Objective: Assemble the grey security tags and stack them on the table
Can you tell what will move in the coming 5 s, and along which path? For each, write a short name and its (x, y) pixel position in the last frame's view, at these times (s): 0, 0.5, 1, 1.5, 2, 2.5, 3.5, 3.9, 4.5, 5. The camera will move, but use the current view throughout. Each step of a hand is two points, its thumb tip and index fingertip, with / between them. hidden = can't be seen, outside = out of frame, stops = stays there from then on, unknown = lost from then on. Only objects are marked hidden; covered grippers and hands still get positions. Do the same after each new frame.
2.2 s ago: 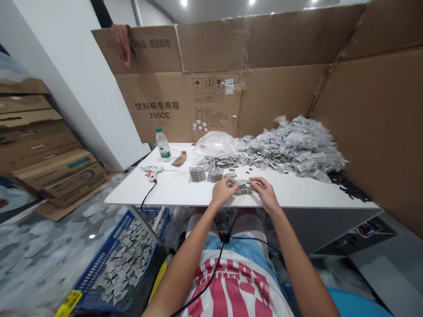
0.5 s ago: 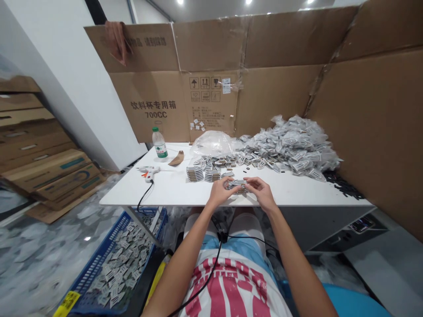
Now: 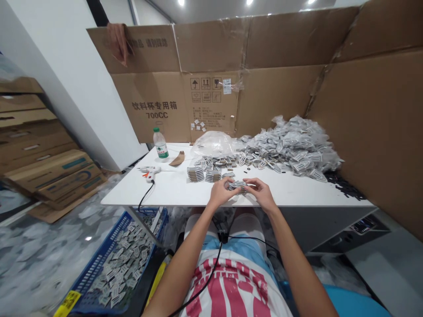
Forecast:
left hand: (241, 189)/(234, 184) (234, 180)/(234, 185) (226, 178)/(229, 175) (229, 178)/(231, 171) (236, 182)/(236, 184) (237, 182)/(232, 188) (237, 183)/(237, 181) (236, 181)/(234, 187) stops
right hand: (245, 188)/(246, 185) (244, 188)/(245, 185) (247, 184)/(247, 183) (245, 182)/(244, 181) (240, 184)/(235, 181) (239, 185)/(236, 184) (241, 185)/(236, 182) (243, 185)/(238, 185) (244, 186)/(246, 173) (242, 190)/(243, 177)

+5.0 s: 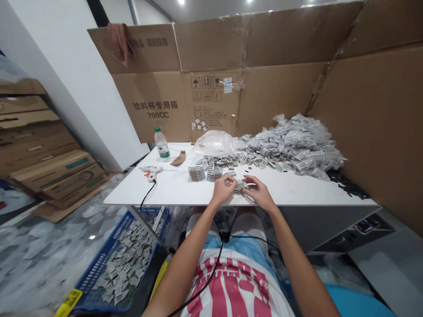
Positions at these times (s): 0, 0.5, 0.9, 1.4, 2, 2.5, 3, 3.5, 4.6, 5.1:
left hand: (237, 181)/(235, 185) (237, 183)/(236, 186) (237, 182)/(237, 187) (237, 183)/(237, 188) (238, 183)/(236, 188) (235, 181)/(236, 182) (237, 184)/(237, 183) (234, 182)/(235, 181) (231, 176)/(233, 174) (233, 176)/(234, 177)
right hand: (243, 189)/(244, 177) (243, 189)/(244, 178) (243, 189)/(244, 178) (244, 189)/(244, 179) (244, 189)/(244, 179) (244, 189)/(244, 179) (244, 189)/(243, 181) (248, 187)/(247, 179) (242, 171)/(241, 171) (249, 172)/(251, 171)

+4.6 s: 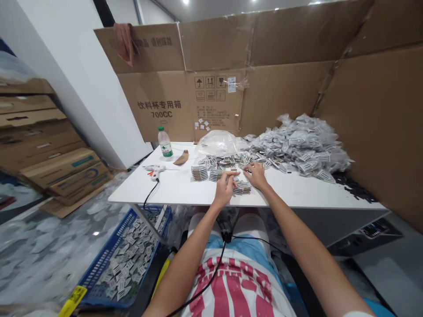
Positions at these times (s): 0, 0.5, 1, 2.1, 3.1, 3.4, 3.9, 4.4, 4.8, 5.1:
thin bunch of grey security tags: (249, 166) (254, 170) (260, 177) (260, 175) (241, 178) (240, 179) (239, 181) (238, 183) (238, 184) (241, 183)
left hand: (234, 176)/(236, 174) (236, 176)/(237, 178) (233, 175)/(234, 180) (241, 204)/(241, 206) (241, 179)/(239, 184) (242, 181)/(238, 187) (242, 182)/(237, 187) (241, 183)/(234, 187) (245, 184)/(239, 187) (245, 183)/(241, 187)
right hand: (245, 172)/(244, 171) (253, 172)/(254, 171) (261, 182)/(263, 179) (263, 181)/(266, 177) (248, 186)/(251, 178) (247, 187)/(248, 178) (247, 187)/(248, 179) (247, 189)/(246, 183) stops

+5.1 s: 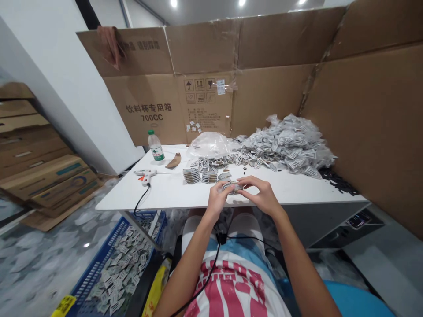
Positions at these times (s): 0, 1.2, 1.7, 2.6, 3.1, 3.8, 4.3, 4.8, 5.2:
stack of grey security tags: hidden (233, 190) (233, 189) (229, 188) (207, 186) (190, 184) stops
left hand: (235, 184)/(232, 188) (235, 189)/(231, 183) (235, 190)/(230, 183) (228, 196)/(224, 193) (205, 193)/(202, 190) (187, 188)/(182, 184) (172, 186)/(176, 181) (231, 171)/(232, 167) (235, 177)/(237, 173)
right hand: (240, 191)/(237, 185) (241, 186)/(239, 180) (241, 187)/(241, 181) (237, 194)/(237, 186) (228, 195)/(228, 187) (241, 184)/(239, 184) (253, 173)/(252, 172) (254, 169)/(254, 167) (260, 170)/(255, 165)

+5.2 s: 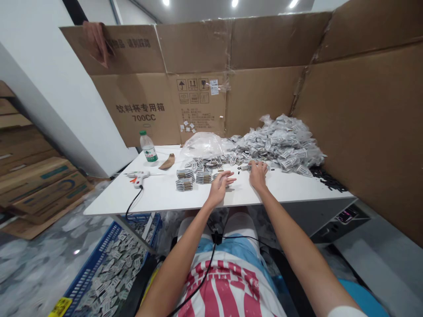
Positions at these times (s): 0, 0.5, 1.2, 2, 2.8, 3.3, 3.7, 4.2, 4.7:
small bunch of grey security tags: (249, 166) (243, 180) (237, 182) stops
left hand: (229, 177)/(231, 173) (233, 182)/(234, 182) (234, 184)/(232, 188) (237, 188)/(233, 191) (238, 189)/(232, 193) (239, 189)/(231, 195) (238, 188)/(232, 194) stops
right hand: (254, 170)/(249, 165) (255, 169)/(253, 166) (240, 182)/(239, 182) (240, 183)/(240, 186) (240, 183)/(240, 187) (240, 183)/(240, 187) (236, 189)/(238, 186) (239, 186)/(240, 184) (242, 182)/(238, 181)

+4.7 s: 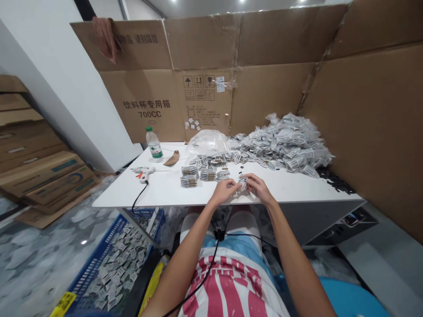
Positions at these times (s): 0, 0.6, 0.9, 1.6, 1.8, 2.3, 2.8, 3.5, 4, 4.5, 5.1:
small bunch of grey security tags: (242, 182) (240, 180) (239, 180) (242, 180) (241, 180) (237, 181) (235, 183) (230, 182) stops
left hand: (242, 184)/(238, 191) (241, 184)/(236, 181) (239, 185)/(235, 178) (230, 187)/(228, 181) (231, 187)/(229, 182) (230, 184)/(231, 179) (233, 184)/(233, 183) (226, 177)/(227, 181) (220, 183)/(220, 181) (221, 188)/(221, 182) (222, 188)/(221, 183)
right hand: (246, 180)/(242, 179) (247, 180)/(244, 176) (246, 179)/(244, 176) (248, 179)/(248, 178) (247, 180)/(247, 178) (243, 180)/(242, 177) (234, 177)/(234, 178) (233, 185)/(234, 178) (230, 185)/(231, 179) (232, 176)/(231, 173) (228, 180)/(229, 178)

